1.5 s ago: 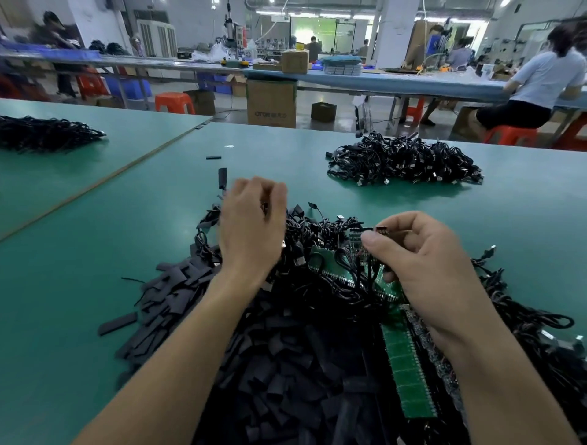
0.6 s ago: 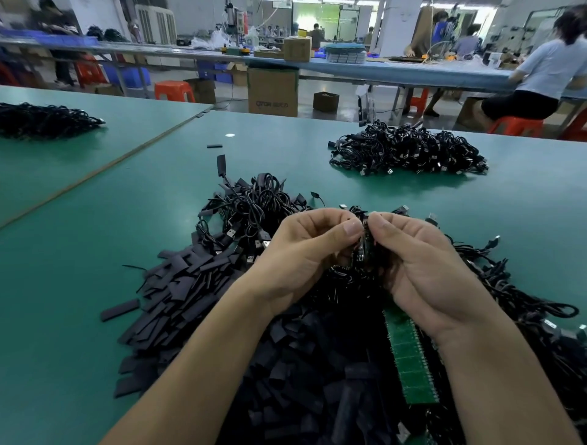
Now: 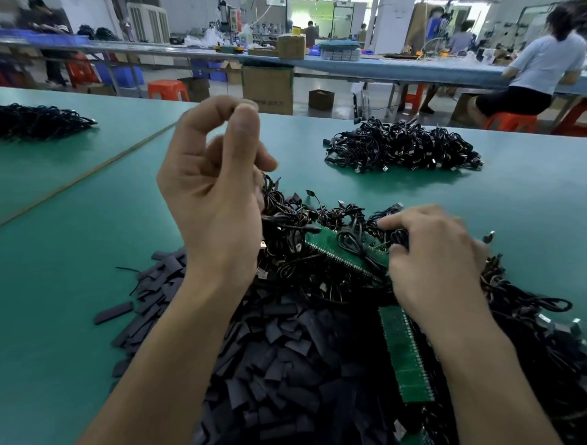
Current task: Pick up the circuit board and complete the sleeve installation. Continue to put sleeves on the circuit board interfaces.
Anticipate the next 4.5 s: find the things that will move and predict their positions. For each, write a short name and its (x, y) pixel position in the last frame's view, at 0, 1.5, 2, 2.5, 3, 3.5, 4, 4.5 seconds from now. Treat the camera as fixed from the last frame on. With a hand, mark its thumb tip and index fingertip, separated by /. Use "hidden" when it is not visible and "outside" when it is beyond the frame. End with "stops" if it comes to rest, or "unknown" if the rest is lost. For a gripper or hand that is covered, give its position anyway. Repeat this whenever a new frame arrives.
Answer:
small circuit board with coiled black cable: (249, 138) (278, 132) (325, 192) (337, 199) (347, 201) (350, 203) (352, 215) (349, 229)
black heat-shrink sleeve: hidden (281, 263) (358, 206) (374, 213) (388, 205) (387, 206) (384, 218) (376, 231)
left hand: (245, 113)/(252, 117) (264, 140)/(276, 128) (317, 196)/(315, 190) (327, 201)/(325, 197) (340, 205)/(337, 199) (342, 209)/(342, 204) (345, 219)/(347, 211) (350, 240)/(338, 232)
right hand: (396, 248)/(370, 220) (277, 269)/(281, 260) (346, 217)/(362, 195) (350, 218)/(363, 192) (370, 205)/(382, 186) (367, 206)/(382, 188) (365, 224)/(370, 197) (358, 237)/(354, 218)

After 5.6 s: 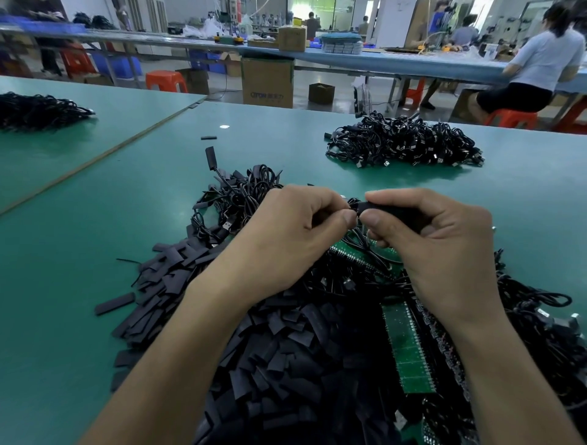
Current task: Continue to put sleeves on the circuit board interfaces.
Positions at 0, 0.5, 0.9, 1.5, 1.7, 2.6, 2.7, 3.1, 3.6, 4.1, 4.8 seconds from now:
small circuit board with coiled black cable: (361, 211) (367, 192) (367, 192) (320, 164) (231, 144) hidden hidden hidden hidden hidden hidden
small circuit board with coiled black cable: hidden hidden hidden hidden hidden (364, 226) (353, 222) (339, 222) (341, 221) (341, 232) (294, 161)
small circuit board with coiled black cable: hidden hidden hidden hidden hidden hidden hidden (353, 221) (355, 223) (367, 231) hidden
black heat-shrink sleeve: (385, 214) (376, 185) (375, 185) (321, 163) (230, 142) hidden hidden hidden hidden hidden hidden
left hand: (352, 211)/(350, 228) (349, 202)/(355, 225) (352, 203)/(362, 222) (315, 215)/(301, 200) (269, 186)/(248, 176) (356, 213)/(352, 219) (360, 221)/(349, 229) (356, 217)/(335, 218) (352, 217)/(340, 222) (347, 211)/(346, 219) (287, 156)/(296, 155)
right hand: (364, 209)/(371, 186) (386, 181)/(399, 149) (380, 183)/(394, 153) (390, 196)/(395, 166) (379, 235)/(372, 209) (345, 242)/(334, 166) (343, 246)/(330, 166) (340, 237)/(345, 217) (353, 206)/(329, 212) (365, 211)/(355, 216) (324, 284)/(333, 291)

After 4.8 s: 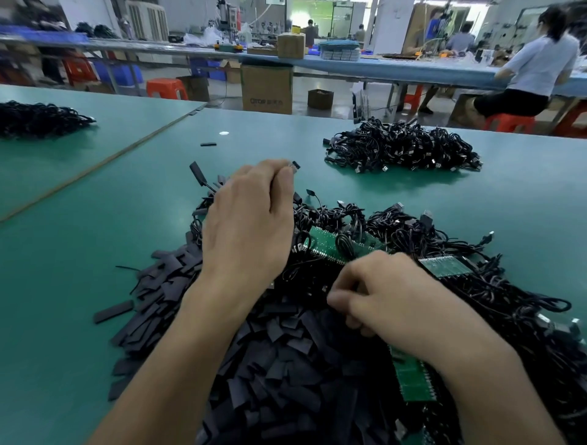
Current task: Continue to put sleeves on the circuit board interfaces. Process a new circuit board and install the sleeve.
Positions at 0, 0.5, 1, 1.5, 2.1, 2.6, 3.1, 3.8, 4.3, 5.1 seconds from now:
small circuit board with coiled black cable: (292, 169) (312, 187) (342, 200) (347, 203) (314, 164) (310, 164) (334, 191) (353, 200) (355, 210) (356, 211)
black heat-shrink sleeve: hidden hidden hidden hidden hidden hidden (390, 209) (397, 214) (398, 214) (398, 219)
left hand: (284, 164)/(294, 162) (311, 195)/(307, 188) (333, 209)/(335, 195) (336, 210)/(337, 197) (309, 170)/(313, 160) (305, 171)/(307, 160) (328, 199)/(328, 188) (346, 210)/(342, 198) (347, 217)/(345, 211) (348, 219)/(346, 215)
right hand: (322, 291)/(332, 298) (324, 317)/(312, 308) (362, 208)/(361, 196) (375, 208)/(380, 181) (275, 298)/(277, 298) (286, 299)/(286, 299) (366, 208)/(367, 181) (373, 207)/(379, 180) (374, 215)/(380, 175) (372, 218)/(381, 183)

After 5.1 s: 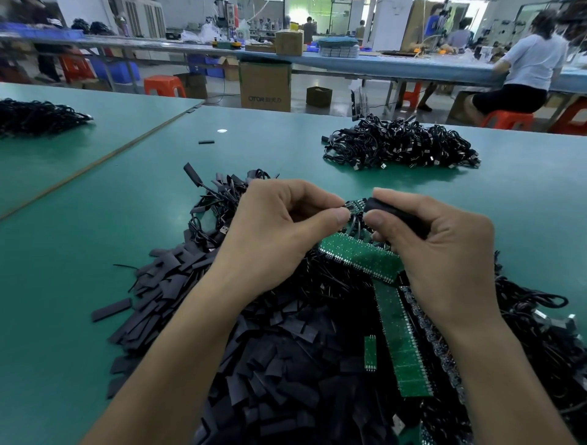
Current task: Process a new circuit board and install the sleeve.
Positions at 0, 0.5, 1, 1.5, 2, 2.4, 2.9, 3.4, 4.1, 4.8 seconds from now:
small circuit board with coiled black cable: (354, 208) (353, 225) (348, 232) (348, 221) (354, 208) (352, 208) (356, 211) (358, 216) (362, 201) (363, 203)
black heat-shrink sleeve: (395, 216) (391, 229) (378, 234) (373, 224) (384, 215) (377, 215) (382, 218) (376, 219) (373, 196) (372, 196)
left hand: (346, 216)/(344, 212) (345, 226)/(350, 218) (349, 245)/(342, 234) (345, 220)/(342, 218) (348, 209)/(335, 211) (337, 204)/(335, 222) (342, 209)/(331, 223) (340, 214)/(342, 236) (340, 214)/(347, 237) (341, 210)/(342, 233)
right hand: (370, 215)/(378, 180) (365, 236)/(361, 207) (356, 237)/(348, 214) (353, 233)/(359, 210) (364, 217)/(370, 199) (358, 219)/(367, 194) (365, 217)/(368, 202) (350, 220)/(364, 187) (375, 194)/(392, 158) (376, 195)/(390, 174)

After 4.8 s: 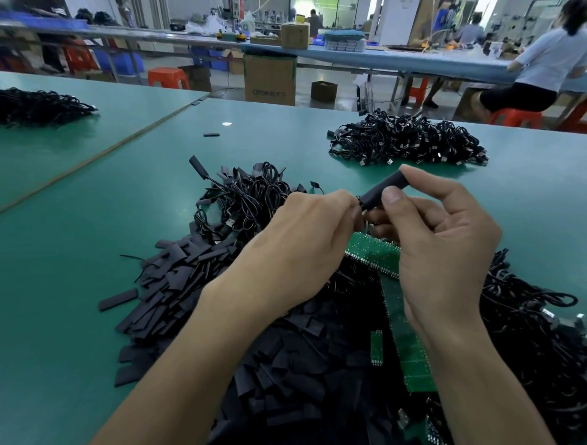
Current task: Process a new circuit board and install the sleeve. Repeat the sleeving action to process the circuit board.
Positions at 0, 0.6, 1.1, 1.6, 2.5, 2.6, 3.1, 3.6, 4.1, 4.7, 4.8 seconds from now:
small circuit board with coiled black cable: (374, 196) (377, 195) (402, 185) hidden hidden hidden hidden hidden hidden hidden hidden
small circuit board with coiled black cable: (376, 348) (376, 348) (376, 348) (376, 348) (385, 361) (385, 362) (372, 310) (369, 216) (324, 112) (287, 121) (294, 122)
black heat-shrink sleeve: (383, 190) (385, 190) (409, 184) hidden hidden hidden hidden hidden hidden hidden hidden
left hand: (351, 203)/(352, 227) (356, 208)/(366, 233) (353, 232)/(344, 219) (288, 174)/(256, 162) (304, 188)/(297, 199) (309, 198)/(303, 207) (319, 205)/(312, 210) (365, 238)/(366, 217) (287, 166)/(301, 169) (289, 139)/(294, 163) (296, 144)/(300, 158)
right hand: (388, 189)/(403, 167) (380, 185)/(402, 165) (414, 181)/(432, 163) (340, 330)/(348, 299) (370, 341)/(341, 309) (365, 335)/(340, 305) (346, 271)/(332, 266) (373, 220)/(355, 217) (351, 226)/(339, 226) (304, 336)/(317, 319) (308, 328)/(317, 317)

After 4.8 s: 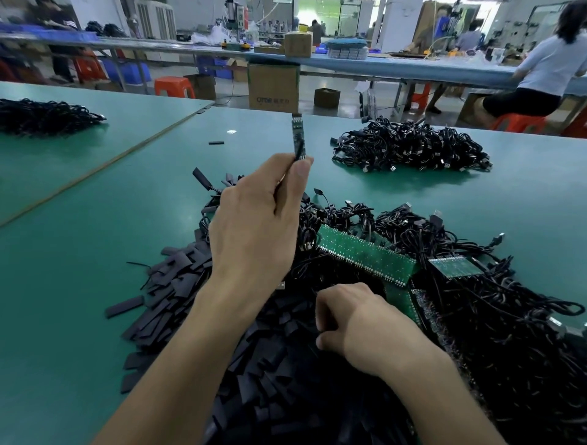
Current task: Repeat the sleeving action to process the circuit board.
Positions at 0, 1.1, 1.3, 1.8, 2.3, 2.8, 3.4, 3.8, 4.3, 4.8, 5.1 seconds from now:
small circuit board with coiled black cable: (298, 136) (278, 144) (298, 147) (352, 197) (351, 208) (362, 199) (372, 205) (371, 205) (371, 232) (376, 226) (376, 221)
black heat-shrink sleeve: hidden (341, 248) (358, 235) (391, 212) (410, 207) (411, 208) (416, 202) (408, 206) (400, 237) (403, 231) (402, 224)
left hand: (300, 155)/(304, 168) (309, 147)/(298, 182) (302, 154)/(314, 148) (344, 203)/(345, 182) (351, 218)/(345, 191) (360, 207)/(356, 198) (350, 198)/(359, 240) (352, 195)/(356, 243) (363, 221)/(348, 260) (363, 209)/(348, 242) (362, 211)/(344, 236)
right hand: (312, 336)/(321, 324) (347, 251)/(338, 238) (353, 241)/(342, 227) (399, 203)/(389, 214) (387, 211)/(402, 180) (392, 206)/(403, 188) (401, 197)/(411, 183) (391, 208)/(401, 181) (372, 245)/(372, 209) (376, 233)/(376, 213) (380, 225)/(383, 211)

